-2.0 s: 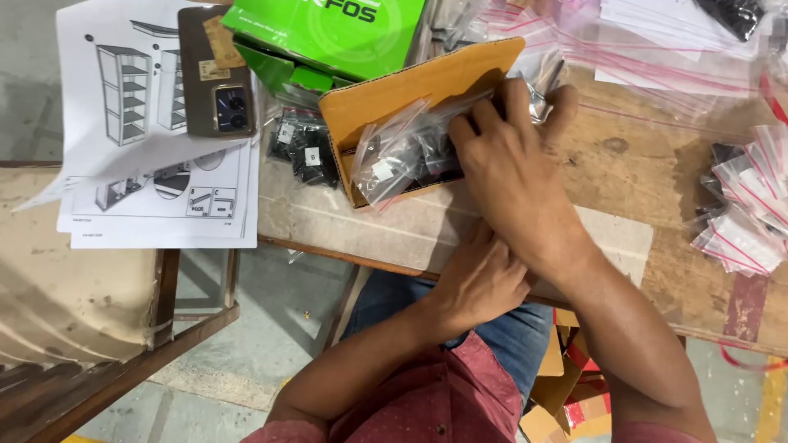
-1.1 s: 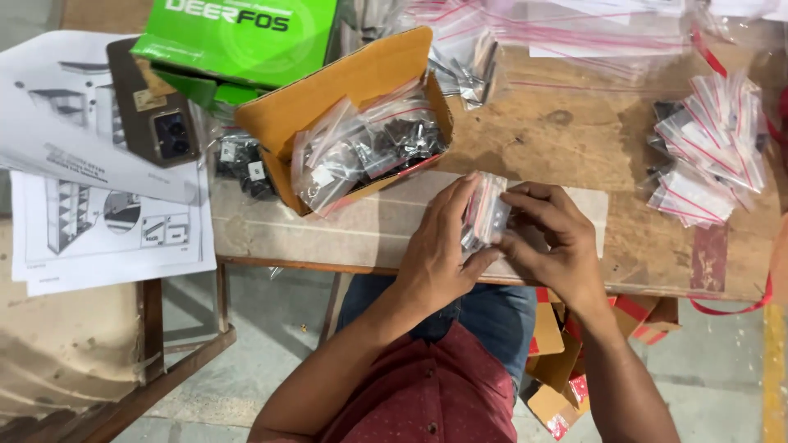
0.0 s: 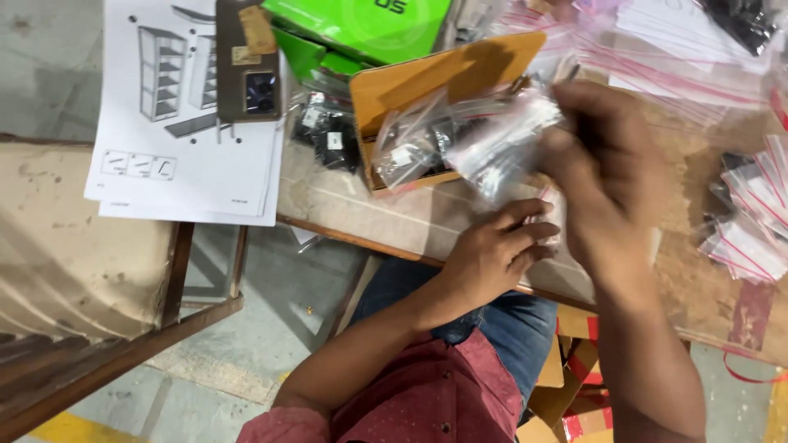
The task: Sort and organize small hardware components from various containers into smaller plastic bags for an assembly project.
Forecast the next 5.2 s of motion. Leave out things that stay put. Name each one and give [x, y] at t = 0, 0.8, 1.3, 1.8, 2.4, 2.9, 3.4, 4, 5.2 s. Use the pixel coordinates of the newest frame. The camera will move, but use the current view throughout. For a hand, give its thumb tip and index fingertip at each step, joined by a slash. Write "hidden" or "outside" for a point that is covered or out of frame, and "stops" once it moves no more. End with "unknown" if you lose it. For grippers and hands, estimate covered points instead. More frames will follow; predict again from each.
open brown cardboard box: [437, 121] [437, 121] [437, 121] [437, 121] [437, 121] [437, 121] [437, 121] [437, 121] [668, 186]
small zip bag of hardware: [505, 145] [407, 133] [412, 151] [412, 151] hidden hidden hidden hidden hidden
small zip bag of hardware: [542, 215] [555, 208] [544, 235] [561, 177] [400, 154] [400, 154] [400, 154] hidden hidden
small zip bag of hardware: hidden hidden hidden hidden [543, 213] [556, 217] [538, 175] [406, 126] hidden
left hand: [545, 253]/[553, 232] [533, 253]/[541, 207] [535, 248]/[556, 201] [523, 239]/[538, 205] [519, 232]/[541, 188] [526, 246]/[541, 185] [530, 242]/[525, 209] [540, 250]/[550, 201] [561, 248]/[561, 186]
right hand: [557, 138]/[567, 95] [463, 190]/[418, 153] [561, 252]/[576, 220] [600, 172]/[599, 158] [577, 184]/[580, 167] [583, 222]/[598, 189] [592, 164]/[600, 147] [424, 181]/[392, 146] [705, 220]/[704, 245]

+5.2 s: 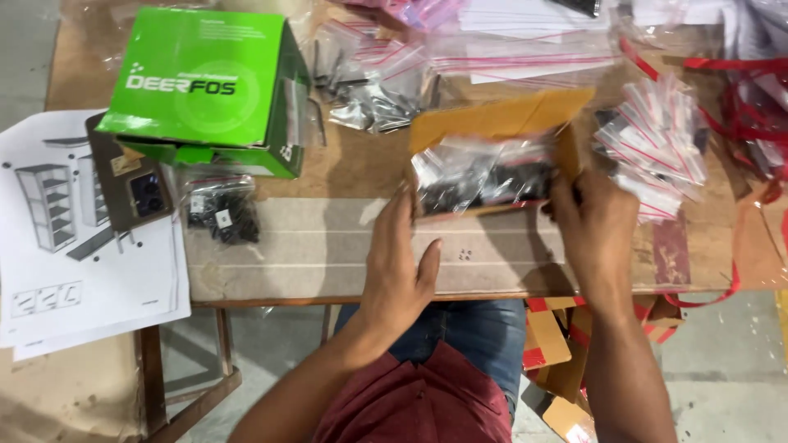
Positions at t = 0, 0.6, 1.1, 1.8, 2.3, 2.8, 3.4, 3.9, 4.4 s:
open brown cardboard box: [492, 162] [553, 83] [544, 90] stops
pink patterned bag: [412, 12] [412, 12] outside [404, 3] [366, 15] [387, 25] stops
small empty zip bag with red seal: hidden hidden hidden hidden hidden [407, 65] [426, 108] [461, 141] [479, 179]
large clear bag of black screws: [576, 6] [576, 6] [576, 6] [576, 6] [576, 6] [576, 6] [576, 6] outside outside
left hand: [437, 241]/[405, 189] [471, 175]/[463, 111] [439, 164]/[437, 108] [458, 153]/[432, 105] [441, 155]/[435, 108] [410, 100]/[381, 58] [428, 111]/[423, 101] [458, 135]/[453, 124] [486, 180]/[490, 165]
right hand: [555, 178]/[565, 200] [576, 144]/[589, 130] [421, 30]/[395, 3] outside [398, 7]/outside [423, 54]/[425, 61] outside unknown

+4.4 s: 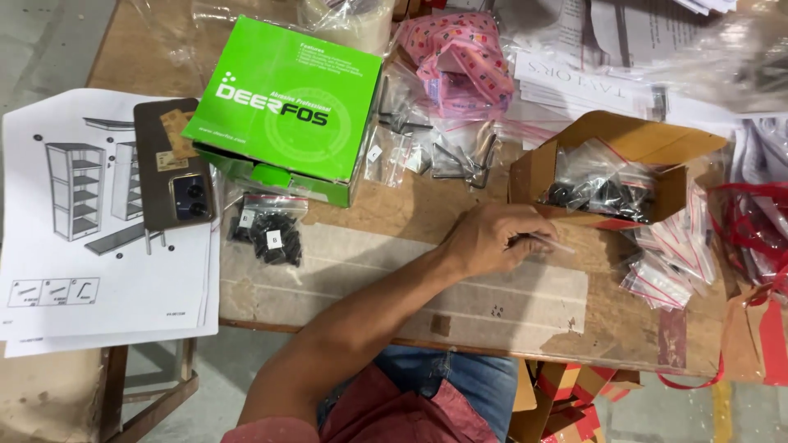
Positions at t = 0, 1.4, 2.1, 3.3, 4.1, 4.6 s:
small empty zip bag with red seal: [539, 246] [506, 259] [520, 235] [521, 220] stops
large clear bag of black screws: [745, 59] [416, 122] stops
left hand: [545, 247]/[554, 236] [509, 257]/[540, 199] [513, 225]/[539, 177] [527, 236]/[527, 224] [531, 248]/[516, 249] [524, 246]/[503, 253]
right hand: [725, 65]/[741, 36] [535, 264]/[535, 249] [525, 255]/[524, 245] [529, 248]/[533, 244] [532, 243]/[545, 232] [533, 247]/[542, 229]

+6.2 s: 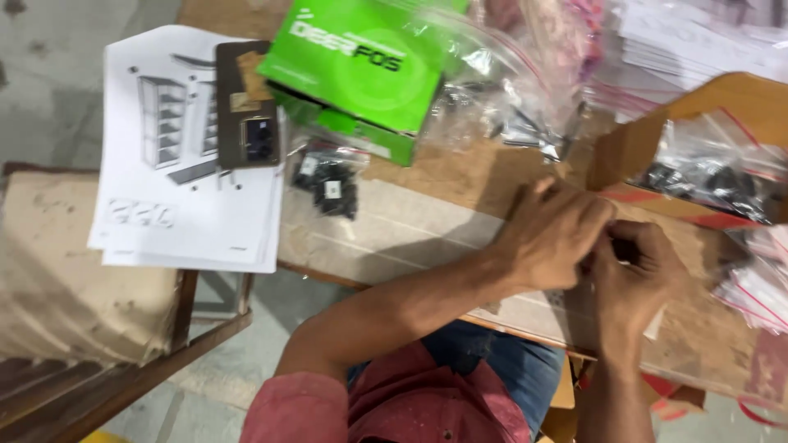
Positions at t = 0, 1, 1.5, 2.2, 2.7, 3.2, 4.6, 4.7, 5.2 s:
small empty zip bag with red seal: hidden [625, 235] [616, 221] [600, 229] [608, 240] [608, 241] [622, 243] [625, 241] [618, 234]
large clear bag of black screws: [492, 80] [492, 80] [492, 80] [492, 80] [492, 80] [492, 80] [537, 110] [535, 111] [528, 111]
left hand: [573, 256]/[605, 212] [614, 227]/[627, 203] [593, 214]/[625, 177] [593, 224]/[595, 201] [585, 243]/[601, 221] [584, 245]/[604, 215] [590, 246]/[605, 225] [592, 241]/[611, 220] [591, 240]/[616, 207]

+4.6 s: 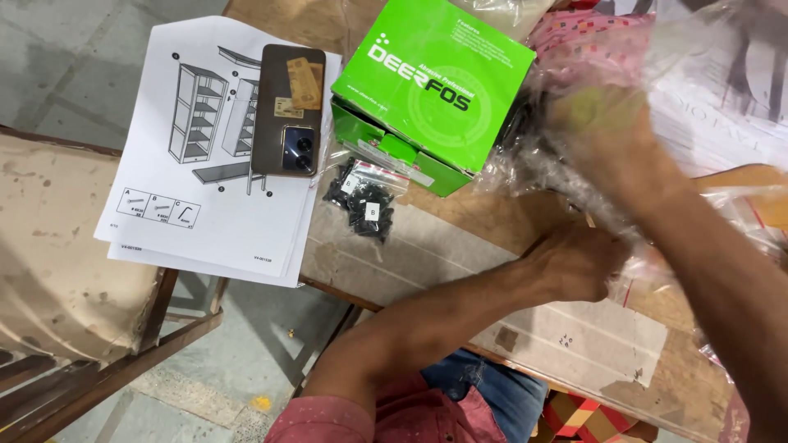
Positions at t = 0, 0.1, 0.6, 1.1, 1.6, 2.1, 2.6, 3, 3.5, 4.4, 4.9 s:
small empty zip bag with red seal: [623, 283] [626, 282] [624, 275] [614, 274] [620, 291] [615, 290] [612, 283] [624, 284] [595, 290] [616, 284] [606, 283]
large clear bag of black screws: [573, 148] [574, 149] [570, 149] [563, 143] [576, 149] [572, 151] [571, 150] [570, 153] [560, 160] [571, 148] [579, 148]
left hand: [593, 281]/[608, 264] [595, 277]/[616, 260] [597, 277]/[625, 249] [598, 277]/[620, 257] [604, 272]/[620, 252] [614, 268]/[618, 250] [630, 267]/[646, 225] [588, 270]/[609, 256] [585, 272]/[601, 259] [592, 272]/[609, 266] [582, 278]/[578, 270]
right hand: [560, 133]/[556, 133] [559, 130]/[558, 134] [522, 127]/[494, 99] [528, 111]/[519, 98] [619, 45]/[573, 68] [622, 71]/[590, 82] [536, 103]/[527, 108] [530, 132]/[508, 98] [539, 127]/[526, 116] [582, 65]/[567, 66] [584, 53]/[572, 78]

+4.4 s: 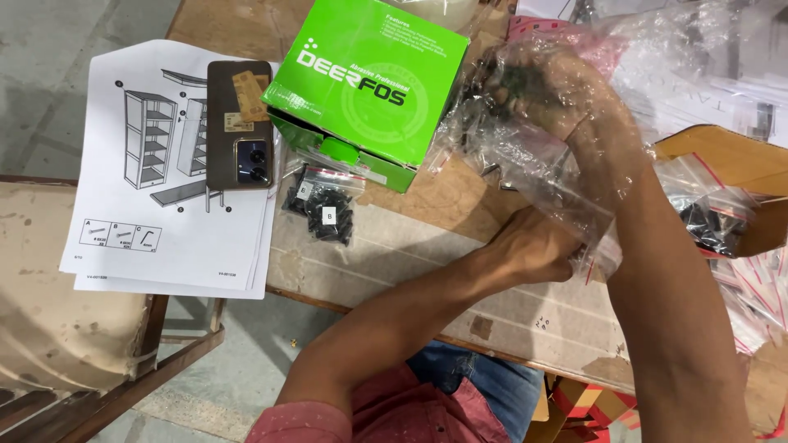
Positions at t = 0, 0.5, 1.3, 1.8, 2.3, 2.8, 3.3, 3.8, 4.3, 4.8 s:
small empty zip bag with red seal: [593, 263] [588, 263] [559, 264] [563, 265] [562, 265] [569, 272] [586, 321] [590, 305] [581, 258] [571, 240]
large clear bag of black screws: [523, 135] [523, 136] [521, 134] [516, 137] [514, 141] [564, 197] stops
handful of black screws: [527, 84] [526, 91] [562, 92] [536, 99] [549, 99] [719, 254] [669, 357] [670, 318] [658, 315] [654, 294]
left hand: [569, 254]/[583, 246] [565, 261]/[560, 253] [592, 276]/[603, 219] [587, 268]/[589, 251] [586, 275]/[583, 240] [592, 277]/[595, 263] [612, 338]/[607, 310] [615, 339]/[605, 306] [617, 289]/[602, 272] [609, 233]/[604, 247]
right hand: [526, 52]/[514, 55] [519, 42]/[512, 67] [561, 56]/[548, 62] [528, 59]/[523, 65] [545, 58]/[538, 67] [736, 229]/[688, 246] [662, 319]/[642, 320] [683, 279]/[647, 302] [673, 280]/[634, 291] [693, 256]/[641, 286]

